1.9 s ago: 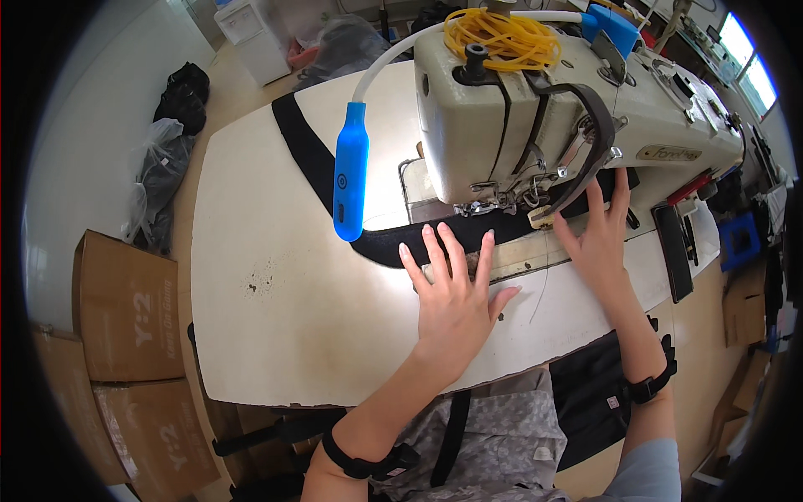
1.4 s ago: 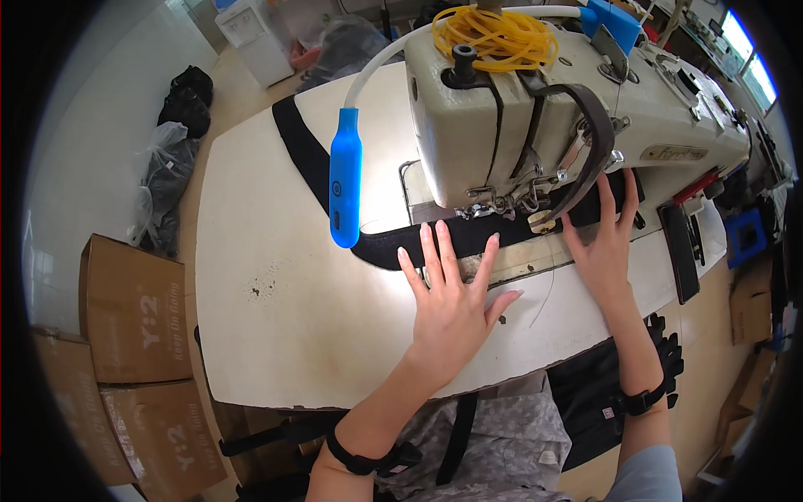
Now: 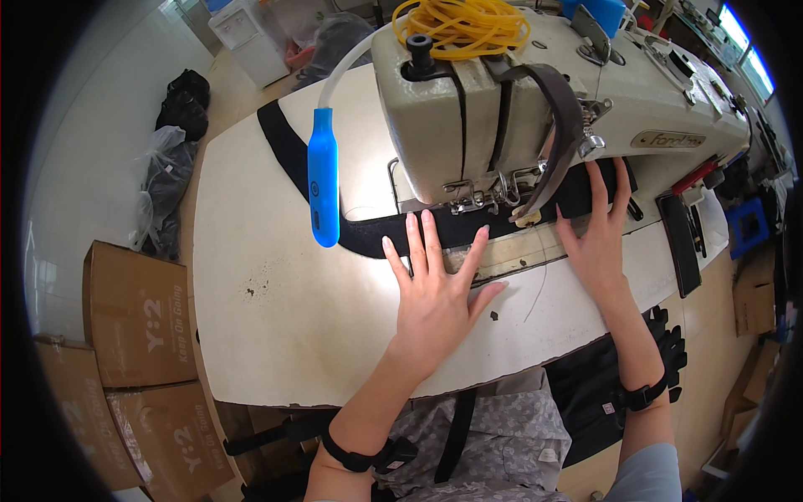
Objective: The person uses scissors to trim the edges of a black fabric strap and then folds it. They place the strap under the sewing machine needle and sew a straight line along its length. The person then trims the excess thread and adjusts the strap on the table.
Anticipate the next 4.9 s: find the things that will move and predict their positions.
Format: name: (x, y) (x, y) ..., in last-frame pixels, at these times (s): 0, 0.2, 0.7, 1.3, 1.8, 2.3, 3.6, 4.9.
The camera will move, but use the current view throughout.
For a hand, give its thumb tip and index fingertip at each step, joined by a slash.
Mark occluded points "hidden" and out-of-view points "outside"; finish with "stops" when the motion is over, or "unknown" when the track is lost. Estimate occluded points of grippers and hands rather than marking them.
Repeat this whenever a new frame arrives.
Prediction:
long black fabric strap: (496, 222) (496, 222) (496, 219) (493, 217) (490, 213) (489, 210) (448, 211) (459, 277)
right hand: (567, 214)/(590, 155) (568, 215)/(590, 154) (569, 212)/(589, 153) (569, 208)/(591, 151) (573, 205)/(593, 149) (573, 204)/(593, 148) (575, 205)/(592, 151) (549, 260)/(541, 261)

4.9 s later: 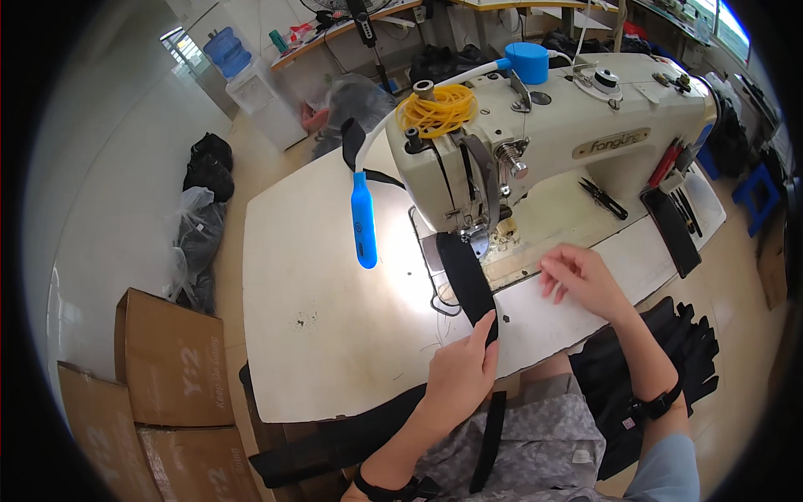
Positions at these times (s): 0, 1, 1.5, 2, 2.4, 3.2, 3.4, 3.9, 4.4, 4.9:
long black fabric strap: (473, 291) (498, 340) (493, 326) (493, 326) (493, 326) (485, 310) (487, 309) (484, 324) stops
small black thread snips: (605, 198) (605, 198) (605, 198) (594, 191) (571, 248) (439, 324) (443, 325) (528, 302) (609, 284) (613, 227)
thin loose black thread: hidden (464, 360) (440, 356) (420, 338) (413, 337) (417, 340) (411, 343) (404, 363) hidden hidden
left hand: (500, 343)/(488, 316) (456, 376)/(451, 379) (430, 365)/(428, 371) (415, 342)/(415, 347) (418, 344)/(416, 346) (430, 344)/(428, 346) (427, 344)/(425, 348) (495, 355)/(484, 325) (254, 387)/(238, 383) (416, 280)/(398, 249)
right hand: (547, 268)/(542, 271) (518, 407)/(533, 364) (586, 331)/(587, 318) (613, 204)/(611, 185) (607, 246)/(596, 229) (501, 317)/(492, 315) (506, 316)/(498, 315) (553, 295)/(561, 274) (610, 280)/(617, 262) (617, 234)/(622, 207)

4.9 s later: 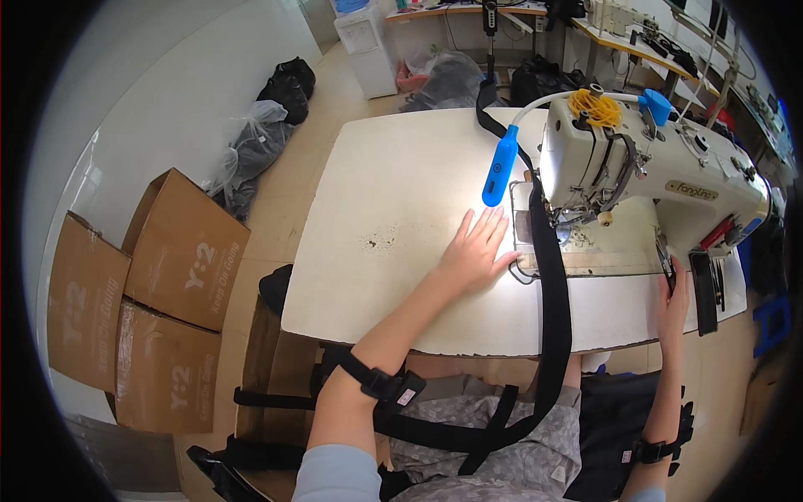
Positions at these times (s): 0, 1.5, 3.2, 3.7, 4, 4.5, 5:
long black fabric strap: (555, 291) (550, 324) (550, 313) (551, 298) (549, 283) stops
small black thread snips: (666, 264) (670, 246) stops
left hand: (494, 247)/(486, 214) (531, 356)/(574, 312) (543, 357)/(574, 313) (537, 352)/(572, 311) (526, 353)/(564, 312) (530, 358)/(549, 306) (547, 362)/(544, 281)
right hand: (664, 275)/(675, 254) (525, 415)/(500, 423) (538, 393)/(505, 397) (538, 391)/(508, 393) (539, 389)/(509, 390) (538, 387)/(514, 391) (536, 384)/(516, 387)

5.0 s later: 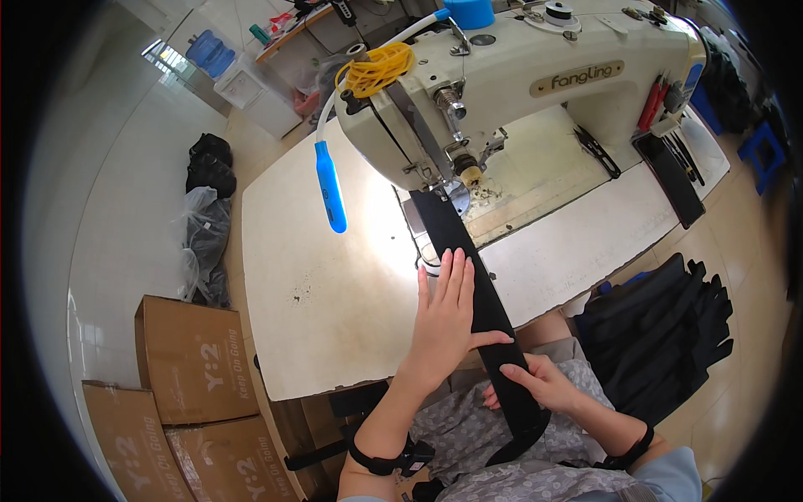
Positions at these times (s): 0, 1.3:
left hand: (508, 340)/(463, 261) (482, 281)/(428, 205)
right hand: (505, 367)/(489, 375) (503, 347)/(485, 367)

